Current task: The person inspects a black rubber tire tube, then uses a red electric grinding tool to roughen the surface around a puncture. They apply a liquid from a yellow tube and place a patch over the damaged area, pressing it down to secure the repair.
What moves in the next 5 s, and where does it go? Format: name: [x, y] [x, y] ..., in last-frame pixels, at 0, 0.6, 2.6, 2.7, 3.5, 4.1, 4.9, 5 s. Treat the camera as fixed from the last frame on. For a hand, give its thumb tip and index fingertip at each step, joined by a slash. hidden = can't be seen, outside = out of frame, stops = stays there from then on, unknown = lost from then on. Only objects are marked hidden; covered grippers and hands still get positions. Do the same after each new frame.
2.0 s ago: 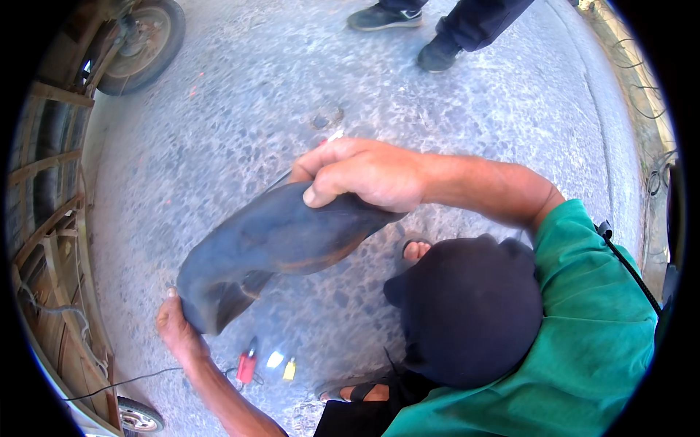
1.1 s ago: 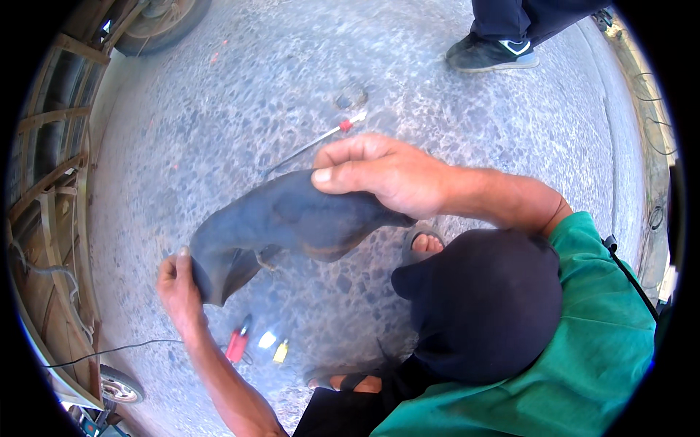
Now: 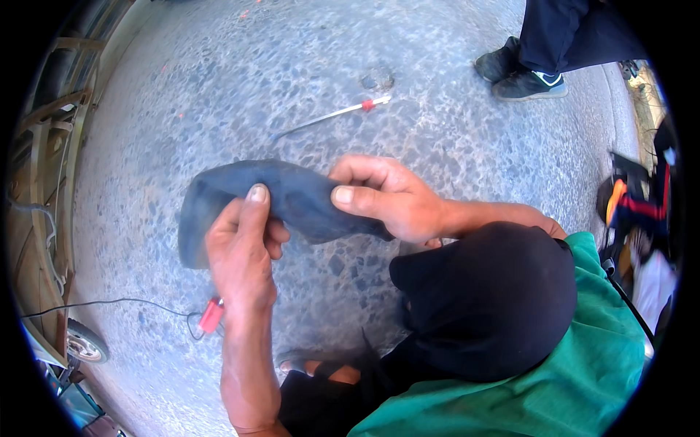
black rubber inner tube: [287, 197] [290, 191] [312, 200] [312, 200] [310, 195] [252, 199] [349, 131] [362, 124]
left hand: [255, 184]/[275, 214] [263, 191]/[275, 228] [268, 199]/[283, 199] [268, 199]/[283, 199] [282, 202]/[288, 215] [243, 228]/[249, 198] [319, 100]/[320, 131] [329, 95]/[331, 124]
right hand: [337, 196]/[326, 203] [322, 179]/[336, 183] [350, 195]/[331, 195] [351, 196]/[331, 194] [355, 223]/[332, 190] [316, 259]/[296, 232] [375, 130]/[354, 137] [386, 122]/[365, 129]

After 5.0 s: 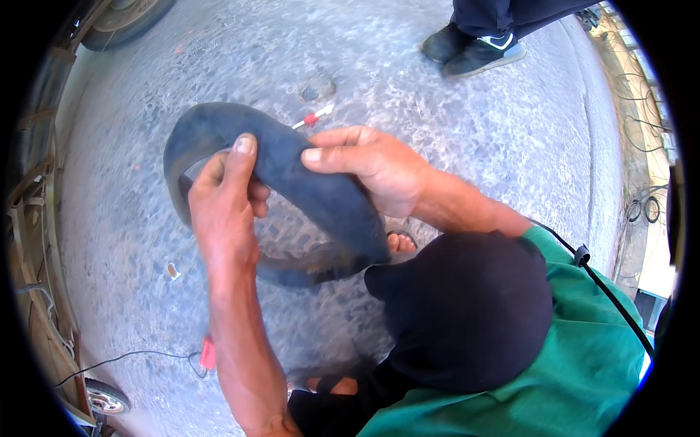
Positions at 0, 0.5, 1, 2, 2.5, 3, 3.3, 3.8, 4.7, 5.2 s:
black rubber inner tube: [284, 162] [342, 174] [325, 162] [295, 166] [294, 158] [307, 181] [323, 177] [300, 175] stops
red electric grinding tool: [208, 353] [208, 353] [210, 344] [234, 257] [266, 224] [213, 248] [213, 262] [251, 236] [251, 224] [269, 232]
left hand: [245, 140]/[257, 167] [262, 225]/[261, 234] [219, 349]/[205, 338] [241, 282]/[208, 235] [265, 246]/[237, 199] [249, 237]/[223, 202] [267, 237]/[237, 203] [265, 248]/[231, 204] [267, 241]/[231, 198] [272, 246]/[242, 202]
right hand: [306, 156]/[289, 165] [338, 123]/[316, 136] [322, 122]/[304, 138] [311, 149]/[296, 161] [310, 150]/[293, 162] [310, 143]/[290, 159] [327, 142]/[298, 156] [315, 155]/[294, 165] [342, 192]/[291, 169] [339, 194]/[290, 164]

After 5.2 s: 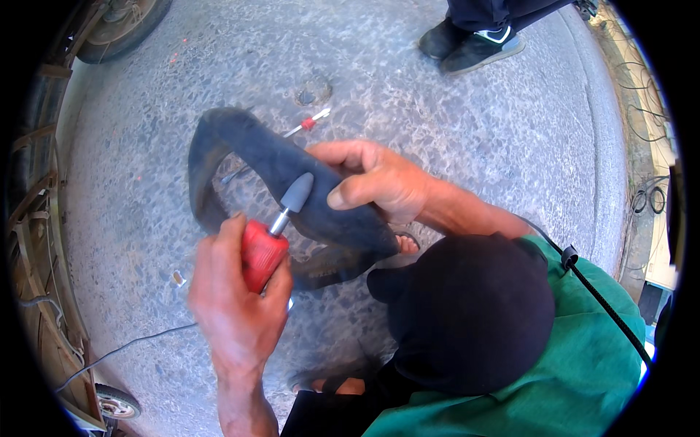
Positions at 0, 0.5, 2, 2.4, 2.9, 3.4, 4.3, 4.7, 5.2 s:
red electric grinding tool: [264, 248] [242, 246] [245, 255] [254, 253] [261, 253] [252, 251] [261, 251] [262, 256] [254, 261]
left hand: [272, 255]/[239, 214] [261, 251]/[223, 213] [260, 266]/[225, 225] [269, 261]/[235, 226] [274, 263]/[241, 223] [267, 258]/[231, 222] [274, 260]/[241, 219] [272, 266]/[238, 223] [269, 267]/[232, 229]
right hand: [335, 203]/[285, 173] [339, 200]/[287, 175] [337, 183]/[304, 167] [339, 196]/[306, 176] [341, 196]/[305, 183] [341, 200]/[304, 187] [332, 213]/[295, 191] [337, 214]/[300, 190] [338, 213]/[303, 189]

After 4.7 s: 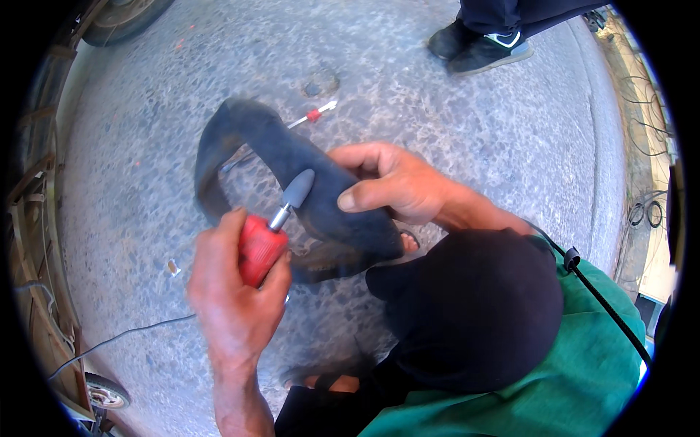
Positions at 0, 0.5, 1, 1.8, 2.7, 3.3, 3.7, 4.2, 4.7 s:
red electric grinding tool: [264, 245] [255, 250] [261, 241] [268, 248] [271, 251] [268, 254] [274, 253] [261, 248] [246, 244]

